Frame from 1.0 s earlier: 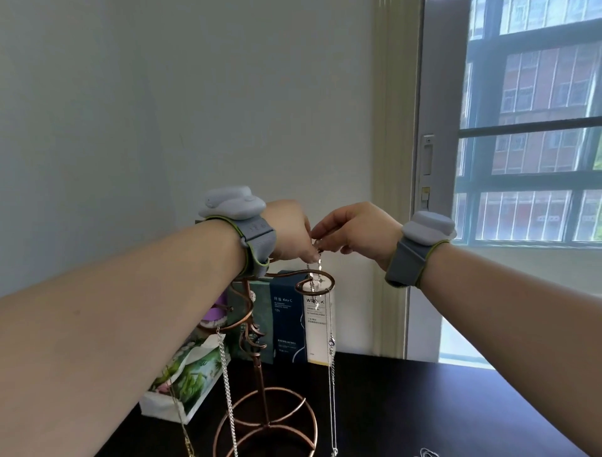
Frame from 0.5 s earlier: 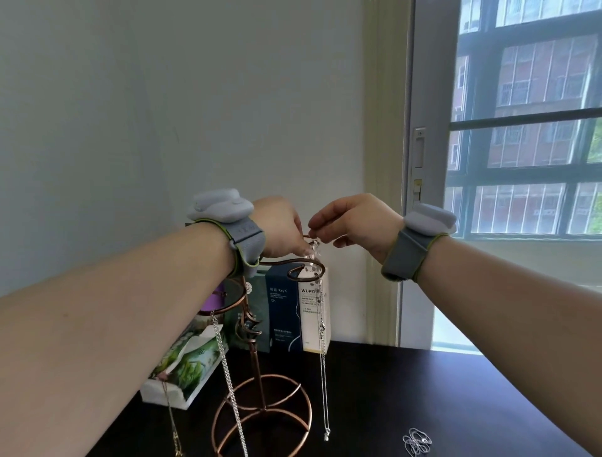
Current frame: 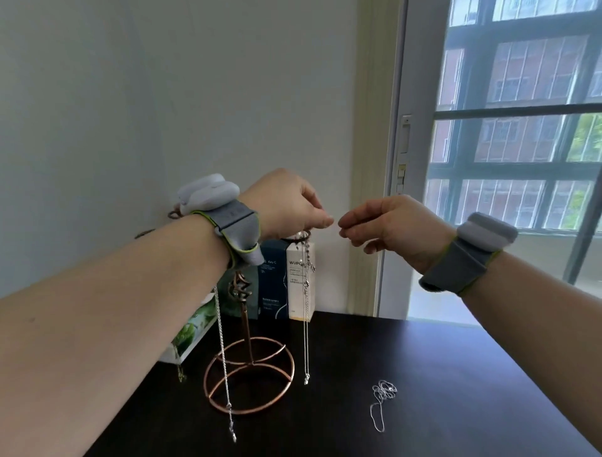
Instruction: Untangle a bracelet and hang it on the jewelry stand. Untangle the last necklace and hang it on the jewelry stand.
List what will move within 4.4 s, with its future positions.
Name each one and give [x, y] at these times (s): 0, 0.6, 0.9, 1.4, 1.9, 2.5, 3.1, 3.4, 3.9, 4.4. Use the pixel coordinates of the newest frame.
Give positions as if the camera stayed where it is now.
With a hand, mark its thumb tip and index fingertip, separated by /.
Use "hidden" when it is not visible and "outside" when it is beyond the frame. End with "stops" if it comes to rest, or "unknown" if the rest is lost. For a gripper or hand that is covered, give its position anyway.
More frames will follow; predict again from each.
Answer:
thin silver chain necklace: [382, 398] [382, 398] [382, 398] [382, 398] [384, 396] [387, 393] [379, 394] [384, 403] [394, 441] [393, 440]
left hand: [336, 217]/[326, 219] [408, 339]/[395, 335] [398, 391]/[393, 386] [386, 387]/[371, 379] [383, 385]/[382, 390] [389, 361]/[394, 363] [376, 368]/[380, 371] [374, 382]/[379, 386] outside/[387, 455] [384, 431]/[388, 410]
right hand: [349, 236]/[339, 226] [427, 358]/[416, 349] [420, 388]/[411, 383] [408, 389]/[400, 386] [405, 384]/[397, 377] [400, 399]/[387, 375] [391, 387]/[389, 388] [410, 395]/[411, 400] [449, 452]/[444, 456] outside/[406, 441]

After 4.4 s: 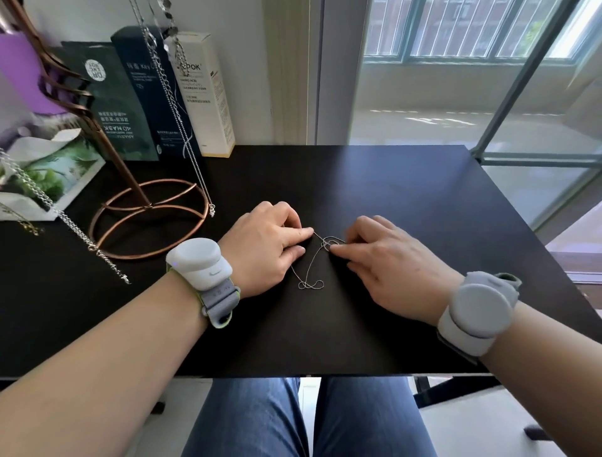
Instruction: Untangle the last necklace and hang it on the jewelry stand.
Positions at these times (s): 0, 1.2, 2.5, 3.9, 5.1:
thin silver chain necklace: [318, 254] [330, 250] [264, 308] hidden outside
left hand: [305, 246]/[313, 229] [330, 249]/[324, 250] [230, 104]/[249, 136] unknown
right hand: [349, 261]/[328, 251] [348, 242]/[342, 238] [237, 119]/[246, 132] unknown

